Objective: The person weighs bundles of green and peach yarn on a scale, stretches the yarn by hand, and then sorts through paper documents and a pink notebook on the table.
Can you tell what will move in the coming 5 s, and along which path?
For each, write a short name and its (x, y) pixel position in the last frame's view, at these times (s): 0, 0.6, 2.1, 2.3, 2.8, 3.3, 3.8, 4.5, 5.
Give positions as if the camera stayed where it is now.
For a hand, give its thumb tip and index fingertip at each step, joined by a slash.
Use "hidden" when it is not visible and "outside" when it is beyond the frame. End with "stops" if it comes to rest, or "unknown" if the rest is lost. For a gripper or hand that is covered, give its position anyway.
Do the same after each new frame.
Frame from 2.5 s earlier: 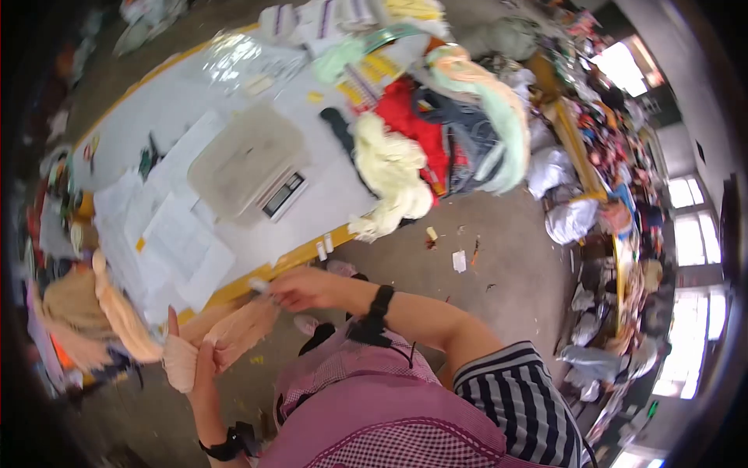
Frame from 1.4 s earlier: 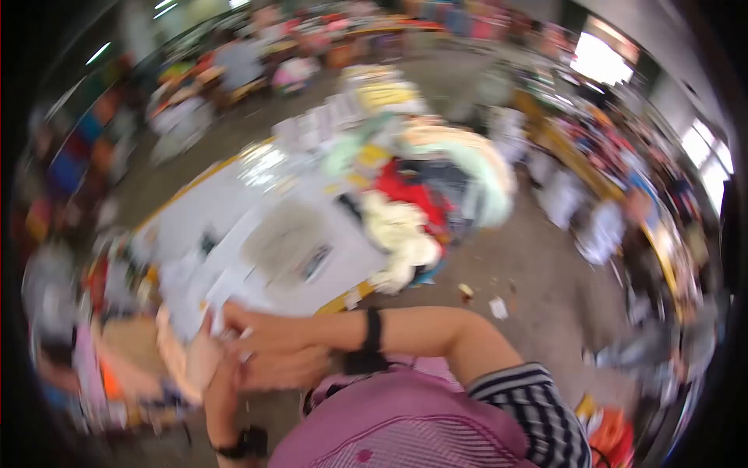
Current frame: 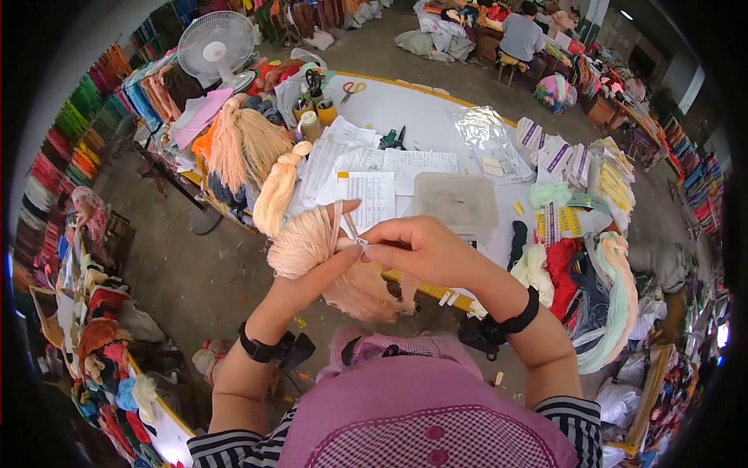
peach yarn bundle: (325, 255) (294, 268) (315, 281) (295, 240) (272, 220) (294, 194) (288, 189) (298, 170) (298, 170)
left hand: (357, 248)/(356, 212) (243, 207)/(249, 194) (282, 281)/(302, 275) (248, 201)/(285, 192) (245, 185)/(251, 184) (257, 167)/(257, 165) (245, 122)/(252, 123) (196, 123)/(198, 119) (192, 123)/(190, 126)

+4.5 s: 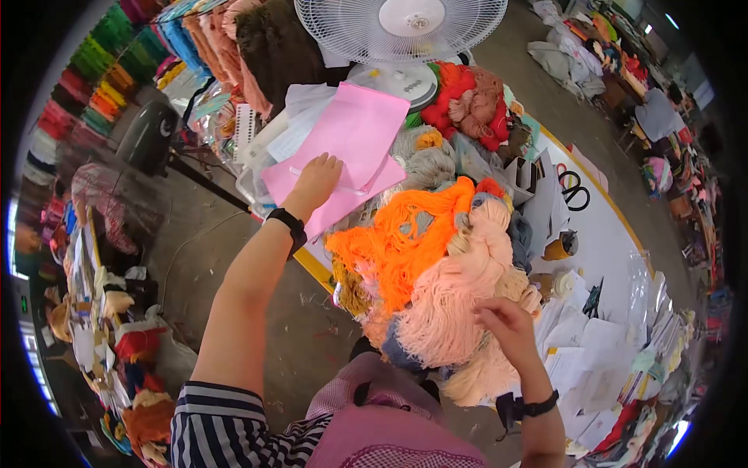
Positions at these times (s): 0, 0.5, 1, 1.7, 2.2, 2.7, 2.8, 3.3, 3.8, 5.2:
pink notebook: (356, 138) (346, 149) (344, 164) (335, 180) (395, 231) (521, 444) (529, 451) (539, 436) (562, 399) (574, 383)
left hand: (332, 175)/(339, 166) (326, 177)/(317, 181) (338, 211)/(327, 219) (287, 138)/(293, 145) (234, 88)/(235, 78) (536, 362)/(531, 356) (541, 393)/(534, 390) (531, 408)/(524, 414) (549, 358)/(544, 366) (557, 342)/(559, 330)
right hand: (484, 314)/(480, 308) (380, 186)/(386, 187) (354, 182)/(360, 193) (376, 187)/(395, 191) (442, 245)/(440, 239) (533, 433)/(534, 425) (532, 447)/(533, 440) (533, 452)/(535, 449) (543, 422)/(545, 417) (548, 378)/(567, 364)

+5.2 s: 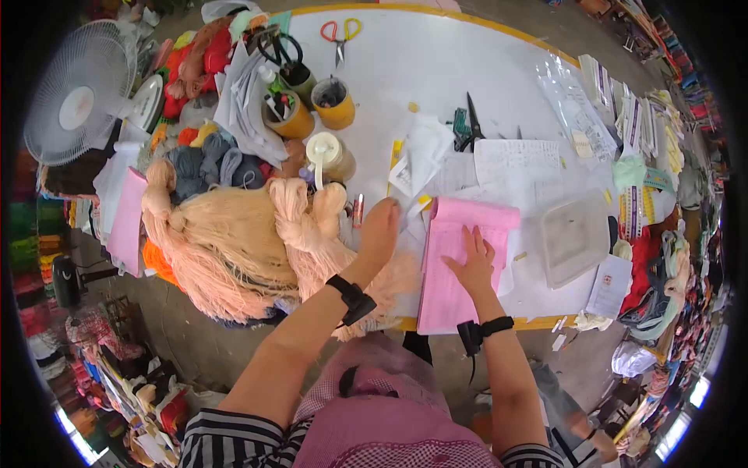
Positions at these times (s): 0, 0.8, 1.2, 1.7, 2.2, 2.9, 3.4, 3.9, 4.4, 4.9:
stack of white documents: (418, 161) (394, 186) (394, 186) (389, 191) (447, 169) (458, 183) (403, 180) (398, 176) stops
white sheet with yellow tag: (450, 201) (450, 201) (450, 201) (424, 201) (459, 206) (462, 203) (464, 200) (464, 200) (457, 203) (410, 228)
creased printed white sheet: (442, 177) (442, 177) (442, 177) (442, 177) (442, 177) (442, 177) (442, 177) (442, 177) (462, 187) (400, 188)
left hand: (400, 218)/(395, 200) (324, 88)/(323, 88) (381, 213)/(377, 199) (372, 205)/(359, 186) (414, 231)/(412, 212) (362, 235)/(349, 208) (394, 238)/(373, 203) (401, 218)/(384, 190) (430, 241)/(429, 227) (395, 232)/(385, 221)
right hand: (446, 265)/(468, 233) (465, 290)/(476, 271) (410, 246)/(415, 230) (422, 221)/(425, 218) (411, 239)/(421, 223) (438, 225)/(445, 226) (385, 228)/(395, 206) (463, 236)/(460, 200) (468, 252)/(467, 221) (477, 211)/(470, 200)

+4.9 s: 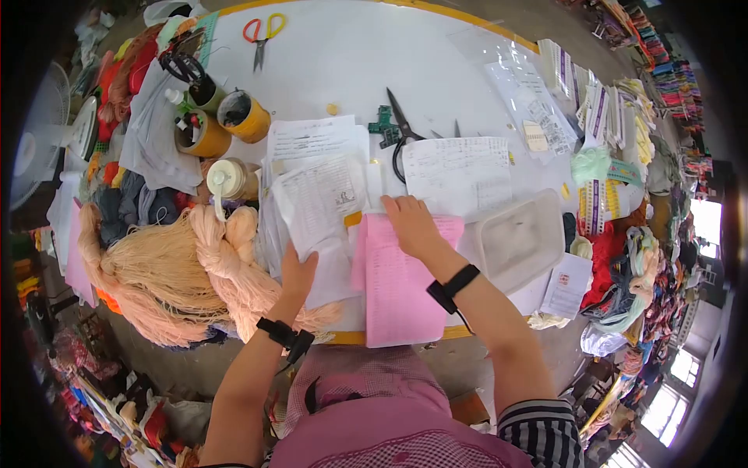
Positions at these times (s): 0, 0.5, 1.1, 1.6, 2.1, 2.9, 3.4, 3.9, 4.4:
peach yarn bundle: (243, 284) (243, 284) (243, 284) (243, 284) (243, 284) (243, 284) (240, 305) (228, 280) (240, 288)
twisted light peach yarn skein: (242, 232) (242, 232) (242, 232) (242, 232) (242, 232) (242, 232) (210, 250) (209, 239) hidden
pink notebook: (406, 281) (423, 275) (436, 292) (414, 267) (417, 258) stops
stack of white documents: (310, 187) (310, 187) (310, 187) (310, 187) (296, 206) (316, 225) (321, 220) (303, 216) (303, 216)
white sheet with yellow tag: (321, 252) (335, 257) (340, 242) (339, 242) hidden hidden hidden hidden hidden
creased printed white sheet: (320, 201) (321, 208) (328, 192) (341, 180) hidden hidden hidden hidden hidden
handwritten white sheet: (457, 173) (467, 171) (517, 186) (469, 162) stops
bottle with cream lid and strap: (229, 180) (229, 180) (229, 180) (229, 180) (229, 180) (229, 180) (229, 180) (229, 179) (254, 149)
left hand: (314, 251)/(304, 239) (308, 258)/(300, 243) (315, 237)/(307, 224) (293, 222)/(259, 202) (311, 233)/(303, 242) (299, 257)/(302, 247) (223, 282)/(222, 265) (233, 258)/(229, 239) (236, 192)/(230, 182)
right hand: (401, 224)/(392, 213) (420, 211)/(415, 207) (471, 252)/(465, 239) (402, 232)/(397, 195) (313, 208)/(301, 199) (306, 239)/(300, 237) (308, 251)/(312, 242) (231, 199)/(234, 155) (247, 171)/(264, 134)

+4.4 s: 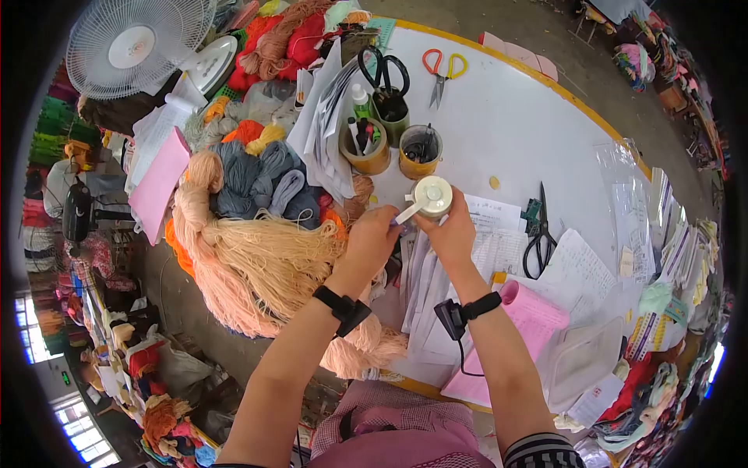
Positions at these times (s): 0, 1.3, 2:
left hand: (396, 228)/(394, 216) (415, 168)/(420, 146) (403, 136)/(400, 129)
right hand: (418, 215)/(448, 188) (432, 222)/(461, 195) (434, 223)/(461, 194)

